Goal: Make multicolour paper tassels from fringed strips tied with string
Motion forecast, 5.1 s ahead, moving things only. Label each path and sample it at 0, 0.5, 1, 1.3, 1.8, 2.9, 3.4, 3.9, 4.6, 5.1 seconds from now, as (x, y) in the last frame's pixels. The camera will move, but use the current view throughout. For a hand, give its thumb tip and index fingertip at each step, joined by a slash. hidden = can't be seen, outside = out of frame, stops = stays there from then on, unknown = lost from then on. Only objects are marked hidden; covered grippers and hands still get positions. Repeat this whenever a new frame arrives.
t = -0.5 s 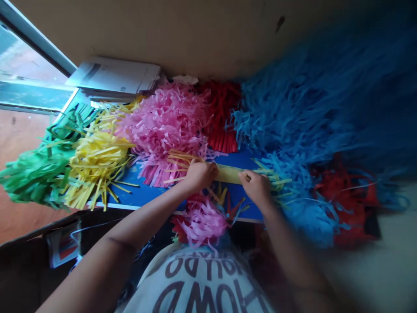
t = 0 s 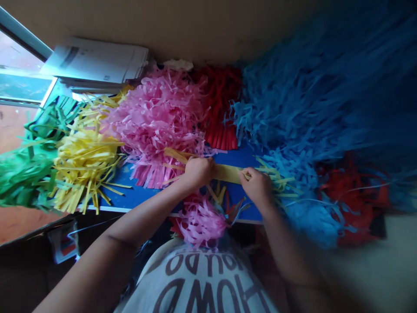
left hand: (214, 166)/(209, 166) (220, 179)/(219, 177) (214, 172)/(211, 172) (216, 173)/(215, 173) (215, 167)/(210, 171) (215, 170)/(214, 172) (212, 171)/(207, 171) (214, 171)/(215, 172) (217, 173)/(217, 172) (211, 171)/(210, 171)
right hand: (241, 172)/(242, 176) (235, 180)/(235, 182) (242, 173)/(242, 176) (238, 179)/(236, 175) (239, 171)/(243, 178) (235, 171)/(234, 175) (241, 172)/(243, 176) (235, 173)/(235, 176) (229, 172)/(227, 173) (238, 173)/(239, 176)

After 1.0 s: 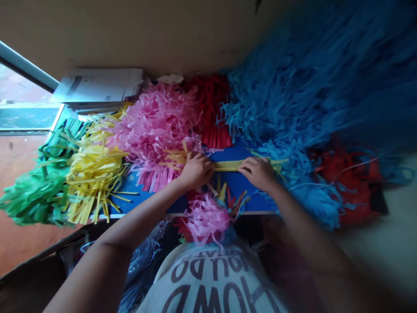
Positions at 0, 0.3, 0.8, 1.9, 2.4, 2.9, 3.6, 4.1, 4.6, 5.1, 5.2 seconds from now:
left hand: (214, 171)/(211, 172) (216, 171)/(214, 172) (214, 166)/(210, 171) (214, 168)/(213, 171) (211, 170)/(207, 171) (213, 170)/(214, 171) (216, 171)/(216, 171) (211, 170)/(210, 171) (212, 166)/(208, 166) (222, 167)/(219, 170) (221, 164)/(219, 166)
right hand: (240, 169)/(240, 171) (236, 174)/(235, 171) (237, 167)/(241, 173) (233, 168)/(232, 171) (239, 168)/(241, 172) (233, 169)/(234, 172) (228, 168)/(226, 170) (236, 169)/(237, 172) (238, 168)/(239, 170) (229, 167)/(232, 170) (227, 163)/(230, 166)

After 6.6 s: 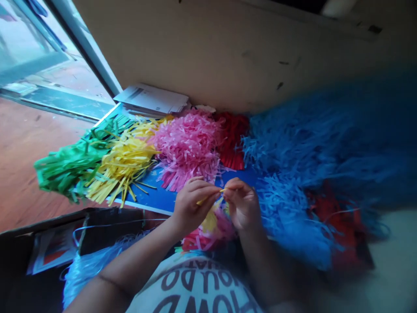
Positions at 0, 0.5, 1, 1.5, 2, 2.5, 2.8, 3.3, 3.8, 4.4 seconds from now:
yellow fringed paper sheet: (212, 209) (201, 204) (222, 199) (227, 208) (229, 208) (234, 209) (240, 210) (229, 213) (230, 214) (210, 221)
thin white string: (342, 211) (342, 211) (342, 211) (342, 211) (342, 211) (342, 211) (342, 211) (347, 208) (370, 225) (230, 194)
left hand: (219, 195)/(221, 193) (215, 176)/(208, 183) (227, 195)/(224, 196) (229, 204)/(230, 205) (229, 205)/(230, 202) (237, 206)/(235, 203) (243, 207)/(243, 207) (244, 209)/(244, 208) (240, 204)/(239, 199) (226, 194)/(220, 193)
right hand: (224, 192)/(227, 191) (250, 163)/(247, 162) (232, 196)/(229, 194) (237, 205)/(236, 201) (237, 205)/(237, 199) (241, 205)/(239, 203) (248, 207)/(248, 204) (345, 215)/(338, 212) (396, 216)/(388, 216) (238, 204)/(236, 205)

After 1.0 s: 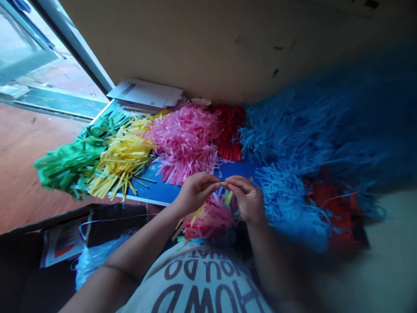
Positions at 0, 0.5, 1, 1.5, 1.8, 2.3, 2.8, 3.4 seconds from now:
yellow fringed paper sheet: (218, 188) (224, 197) (226, 196) (231, 197) (237, 198) (226, 201) (226, 202) (206, 208)
thin white string: (339, 197) (339, 197) (339, 197) (339, 197) (339, 197) (343, 193) (366, 208) (228, 184)
left hand: (223, 184)/(221, 186) (226, 192)/(227, 194) (225, 193)/(226, 190) (233, 194)/(232, 191) (239, 195)/(240, 195) (240, 197)/(240, 196) (236, 192)/(235, 187) (221, 182)/(216, 183)
right hand: (228, 185)/(226, 183) (233, 193)/(233, 190) (234, 193)/(233, 188) (237, 193)/(236, 191) (244, 195)/(245, 192) (339, 198)/(333, 197) (390, 198)/(382, 198) (234, 192)/(232, 193)

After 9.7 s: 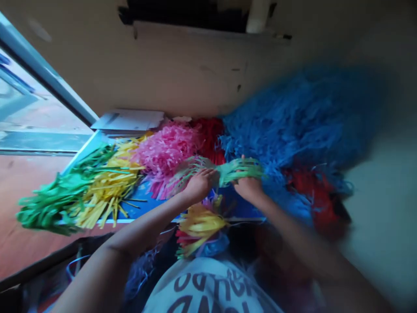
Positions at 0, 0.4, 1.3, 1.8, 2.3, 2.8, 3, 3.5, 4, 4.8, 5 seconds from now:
green fringed paper sheet: (223, 174) (226, 189) (219, 184) (221, 186) (223, 187) (221, 187) (221, 187) (226, 186) (223, 184) stops
left hand: (211, 184)/(219, 179) (221, 194)/(223, 192) (210, 182)/(211, 180) (212, 178)/(213, 182) (218, 194)/(220, 182) (211, 184)/(209, 186) (212, 183)/(209, 186) (217, 186)/(217, 187) (217, 188)/(216, 189) (212, 182)/(208, 186) (212, 182)/(208, 186)
right hand: (234, 180)/(232, 174) (232, 197)/(227, 187) (231, 191)/(227, 193) (225, 194)/(223, 189) (227, 192)/(225, 192) (230, 184)/(230, 186) (229, 182)/(229, 186) (232, 184)/(230, 183) (230, 186)/(229, 187) (229, 183)/(231, 187) (228, 182)/(231, 186)

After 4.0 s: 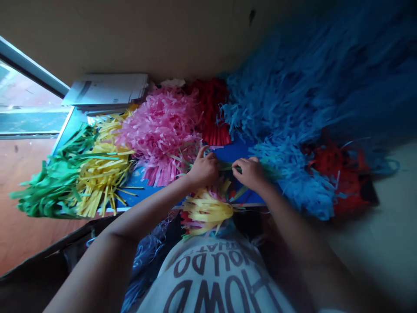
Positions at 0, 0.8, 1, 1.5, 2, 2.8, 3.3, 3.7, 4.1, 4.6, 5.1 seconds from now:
left hand: (218, 171)/(217, 172) (212, 164)/(208, 168) (213, 164)/(208, 168) (213, 167)/(212, 168) (212, 165)/(209, 168) (212, 164)/(207, 165) (217, 165)/(213, 167) (217, 163)/(216, 165) (211, 166)/(214, 165) (212, 165)/(211, 166) (218, 166)/(218, 166)
right hand: (234, 168)/(233, 169) (232, 164)/(235, 168) (231, 162)/(235, 167) (228, 167)/(229, 169) (231, 164)/(231, 168) (237, 165)/(239, 167) (231, 163)/(232, 166) (228, 162)/(227, 165) (235, 165)/(235, 167) stops

